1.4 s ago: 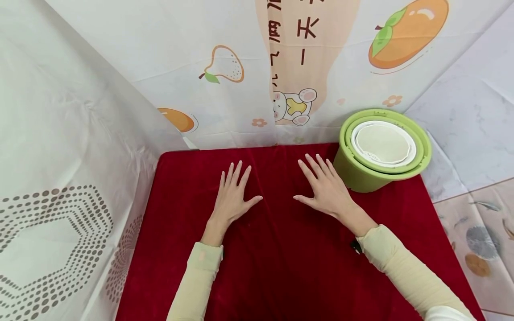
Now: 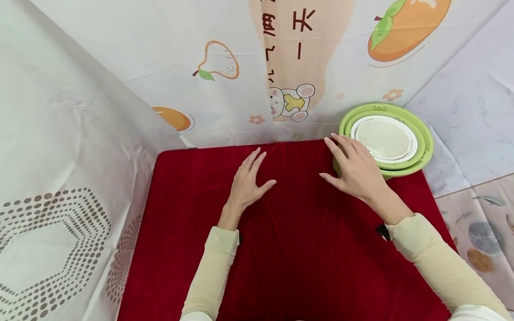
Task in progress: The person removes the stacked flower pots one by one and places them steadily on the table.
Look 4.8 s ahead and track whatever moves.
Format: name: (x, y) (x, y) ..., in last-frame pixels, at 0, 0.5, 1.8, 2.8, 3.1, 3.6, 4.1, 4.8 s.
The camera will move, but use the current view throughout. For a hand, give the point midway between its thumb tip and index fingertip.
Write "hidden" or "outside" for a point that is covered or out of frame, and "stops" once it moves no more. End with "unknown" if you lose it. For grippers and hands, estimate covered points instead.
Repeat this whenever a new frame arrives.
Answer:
left hand: (269, 167) (275, 164) (304, 156) (327, 149) (334, 148) (344, 147) (353, 147) (359, 149)
right hand: (324, 157) (333, 152) (367, 137) (396, 129) (403, 129) (414, 128) (424, 127) (425, 128)

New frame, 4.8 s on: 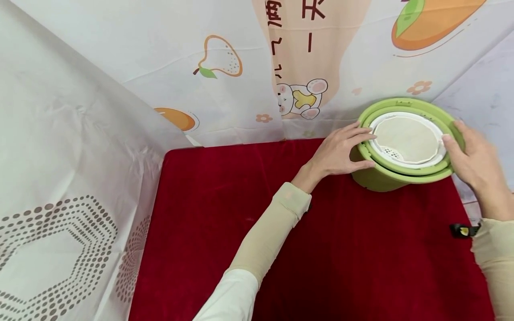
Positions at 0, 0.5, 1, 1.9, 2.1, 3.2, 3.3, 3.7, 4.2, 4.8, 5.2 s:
left hand: (378, 151) (382, 153) (389, 154) (392, 156) (391, 157) (391, 157) (391, 156) (396, 156) (400, 153) (403, 153) (406, 148)

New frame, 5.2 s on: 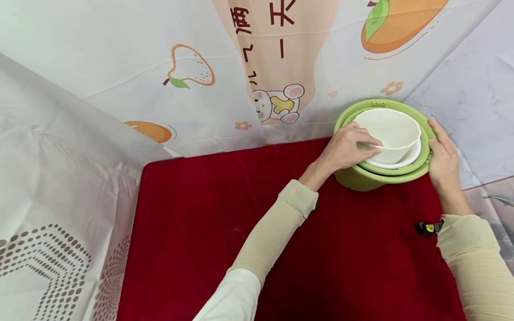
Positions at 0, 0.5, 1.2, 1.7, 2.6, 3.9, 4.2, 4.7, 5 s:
small cream faceted flower pot: (387, 135) (388, 134) (392, 130) (395, 126) (398, 121) (370, 116) (354, 114) (328, 113) (317, 114)
left hand: (383, 149) (384, 148) (387, 143) (386, 143) (386, 137) (358, 129) (344, 127) (318, 129) (308, 132)

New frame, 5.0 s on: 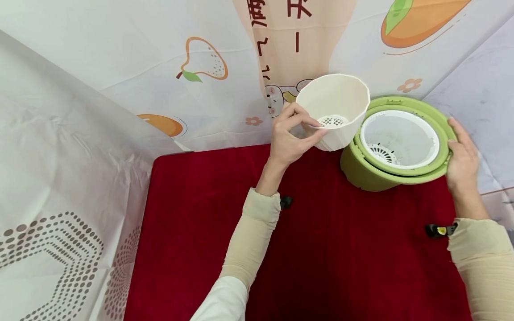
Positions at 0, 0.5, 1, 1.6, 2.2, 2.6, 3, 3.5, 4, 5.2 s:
small cream faceted flower pot: (333, 111) (316, 115) (303, 120) (286, 123) (258, 134) (244, 138) (235, 142) (218, 144) (205, 150) (189, 156)
left hand: (322, 129) (310, 133) (297, 139) (282, 142) (256, 152) (244, 156) (233, 157) (216, 159) (203, 164) (188, 168)

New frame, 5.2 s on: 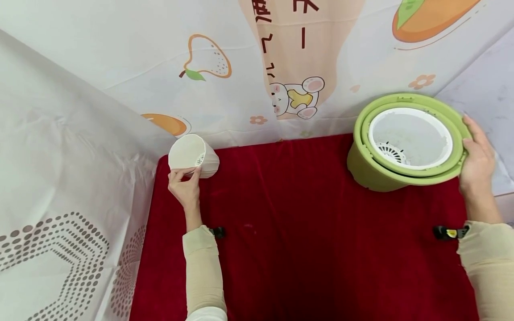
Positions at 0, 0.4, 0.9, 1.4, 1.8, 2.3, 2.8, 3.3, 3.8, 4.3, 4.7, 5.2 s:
left hand: (192, 168) (188, 168) (188, 167) (190, 167) (189, 167) (193, 162) (206, 158) (219, 158) (233, 155) (253, 156) (275, 157) (302, 157)

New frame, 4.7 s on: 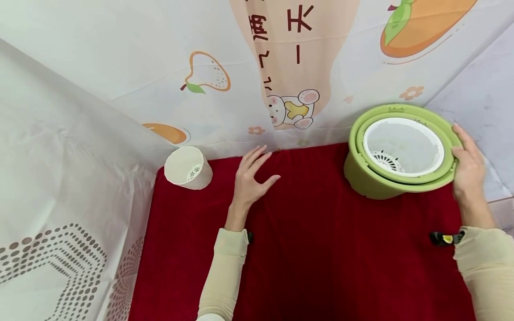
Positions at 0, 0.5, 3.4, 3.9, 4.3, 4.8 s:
left hand: (274, 165) (299, 164) (376, 162) (381, 161) (382, 163) (383, 166)

